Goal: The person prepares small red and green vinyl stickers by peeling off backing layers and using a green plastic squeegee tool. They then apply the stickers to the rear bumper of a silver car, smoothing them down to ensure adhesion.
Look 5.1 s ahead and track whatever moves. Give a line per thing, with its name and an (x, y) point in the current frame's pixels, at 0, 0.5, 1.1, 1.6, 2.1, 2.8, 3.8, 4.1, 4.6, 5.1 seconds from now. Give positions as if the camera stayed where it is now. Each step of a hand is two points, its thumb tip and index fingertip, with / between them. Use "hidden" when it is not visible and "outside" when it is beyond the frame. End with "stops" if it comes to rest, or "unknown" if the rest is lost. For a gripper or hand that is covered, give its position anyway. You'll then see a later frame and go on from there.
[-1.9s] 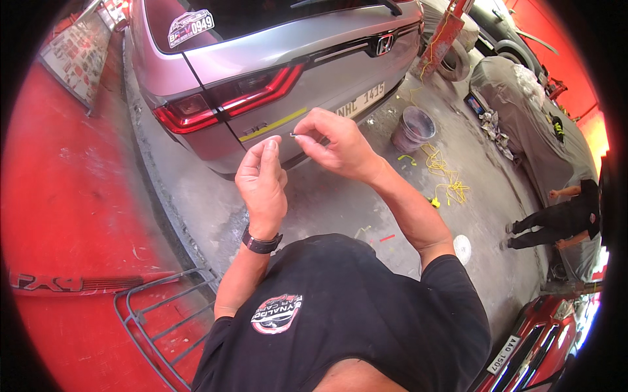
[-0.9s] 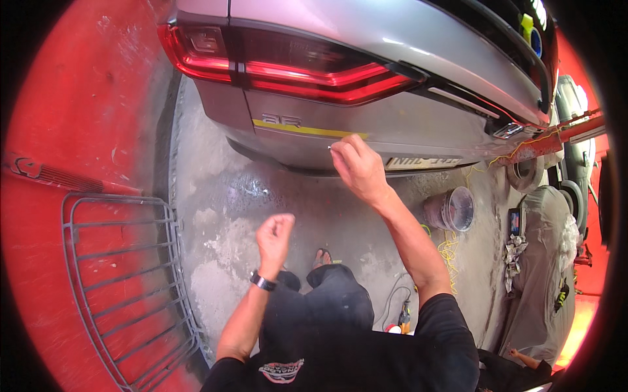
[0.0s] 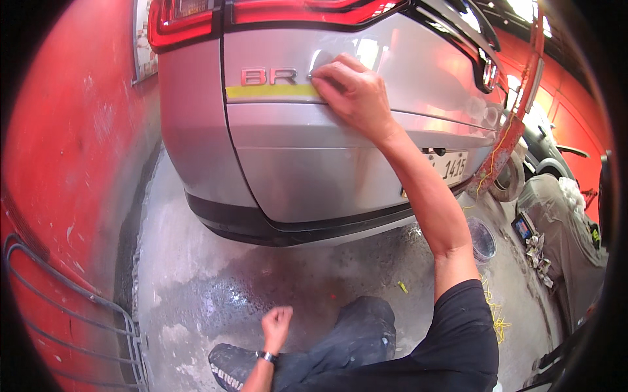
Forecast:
left hand: (290, 310)/(288, 313) (281, 329)/(281, 332) stops

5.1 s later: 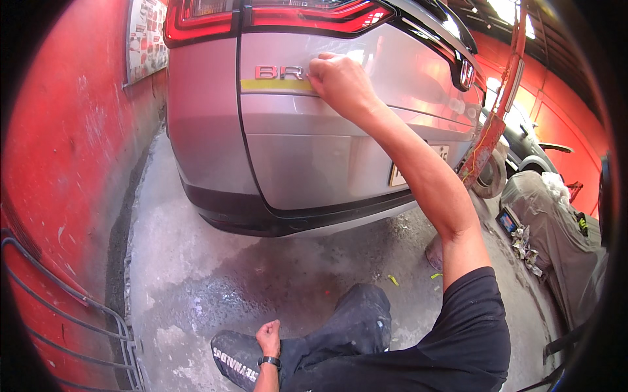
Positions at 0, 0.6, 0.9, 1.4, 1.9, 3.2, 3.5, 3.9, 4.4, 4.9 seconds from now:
left hand: (277, 321)/(277, 324) (277, 323)/(276, 325) (276, 323)/(275, 325) (277, 323)/(275, 325) (277, 324)/(275, 325) (277, 327)/(276, 328) (276, 322)/(275, 324) (277, 322)/(276, 324) (269, 319)/(271, 322) (263, 321)/(267, 325)
right hand: (313, 74)/(318, 75) (314, 74)/(316, 72) (315, 74)/(314, 72) (314, 74)/(315, 71) (320, 77)/(321, 70) (313, 77)/(327, 77) (322, 67)/(328, 75) (311, 73)/(328, 79) (334, 61)/(336, 78) (343, 78)/(348, 88)

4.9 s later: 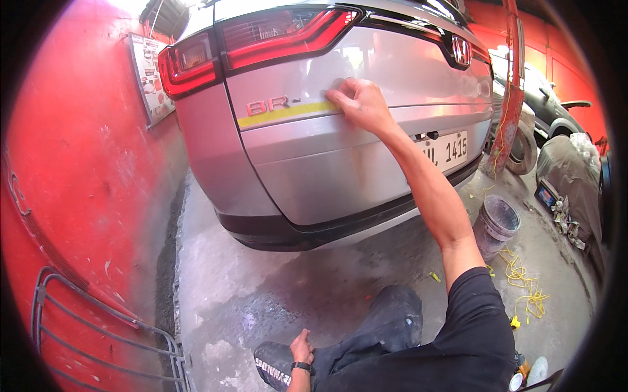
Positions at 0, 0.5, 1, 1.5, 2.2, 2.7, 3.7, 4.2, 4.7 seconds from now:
chrome V emblem letter with red backing: hidden hidden (327, 314) (329, 311) (321, 304) (326, 304) (346, 296) (355, 285) (361, 285)
left hand: (304, 329)/(308, 332) (296, 301)/(312, 300) (305, 298)/(324, 296) (302, 294)/(326, 288) (278, 300)/(317, 275) (281, 305)/(321, 278) (343, 298)/(345, 297) (353, 292)/(348, 282) (364, 293)/(354, 276)
right hand: (330, 92)/(339, 99) (354, 229)/(357, 236) (340, 303)/(344, 299) (344, 299)/(345, 292) (331, 319)/(338, 303) (327, 318)/(333, 303) (353, 293)/(349, 295) (366, 282)/(361, 283) (371, 280)/(365, 281)

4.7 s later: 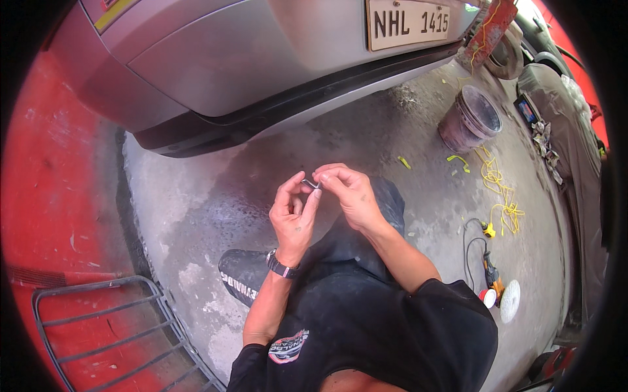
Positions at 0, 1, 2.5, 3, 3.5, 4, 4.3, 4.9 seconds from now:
chrome V emblem letter with red backing: (312, 184) (305, 184) (317, 190) (334, 217) (319, 199) (300, 191) (291, 191) (307, 205)
left hand: (318, 194)/(302, 173) (304, 187)/(293, 177) (307, 191)/(310, 187) (326, 218)/(327, 206) (308, 192)/(324, 191) (295, 178)/(308, 181) (285, 177)/(294, 180) (308, 196)/(314, 201)
right hand: (325, 177)/(317, 178) (318, 180)/(310, 176) (323, 188)/(318, 187) (340, 233)/(348, 231) (421, 282)/(421, 281) (374, 337)/(372, 340) (393, 299)/(391, 302) (379, 307)/(376, 309)

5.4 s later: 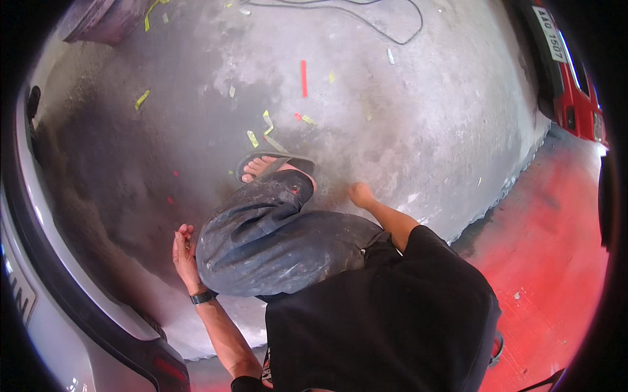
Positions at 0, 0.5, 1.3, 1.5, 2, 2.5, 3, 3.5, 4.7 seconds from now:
left hand: (175, 236)/(183, 227) (181, 218)/(188, 210) (221, 307)/(232, 302) (244, 333)/(261, 326) (322, 371)/(319, 361) (415, 354)/(419, 341) (450, 331)/(456, 319) (442, 332)/(445, 321) (423, 353)/(426, 341)
right hand: (347, 190)/(350, 191) (380, 157)/(372, 164) (275, 102)/(282, 94) (347, 82)/(358, 84) (428, 246)/(410, 173) (426, 223)/(370, 156) (522, 129)/(496, 132) (550, 191)/(544, 180) (547, 139)/(544, 139)

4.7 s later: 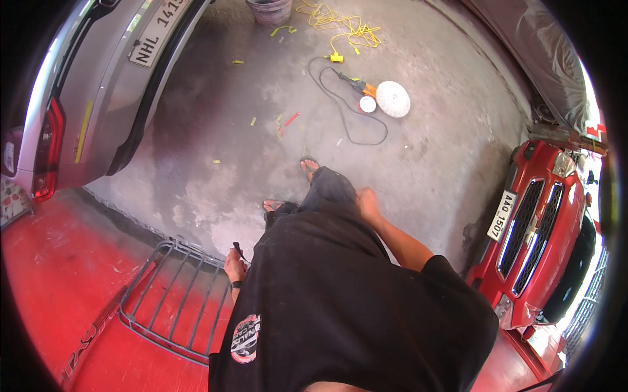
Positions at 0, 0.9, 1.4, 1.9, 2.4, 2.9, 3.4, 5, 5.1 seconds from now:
chrome V emblem letter with red backing: hidden (232, 210) (229, 241) (206, 292) (215, 279) (212, 264) (201, 274) (215, 287) (215, 287)
green utility knife: hidden (364, 165) (292, 202) (224, 282) (229, 265) (237, 251) (232, 265) (243, 277) (244, 278)
left hand: (232, 247)/(238, 248) (225, 211)/(232, 204) (227, 246)/(231, 237) (219, 293)/(209, 294) (225, 286)/(208, 283) (217, 274)/(209, 263) (200, 283)/(200, 273) (210, 302)/(207, 282) (210, 304)/(207, 282)
right hand: (356, 198)/(357, 200) (362, 135)/(360, 139) (268, 196)/(272, 201) (217, 293)/(224, 286) (221, 275)/(227, 272) (224, 261)/(228, 258) (220, 268)/(218, 257) (229, 278)/(225, 273) (228, 279)/(226, 274)

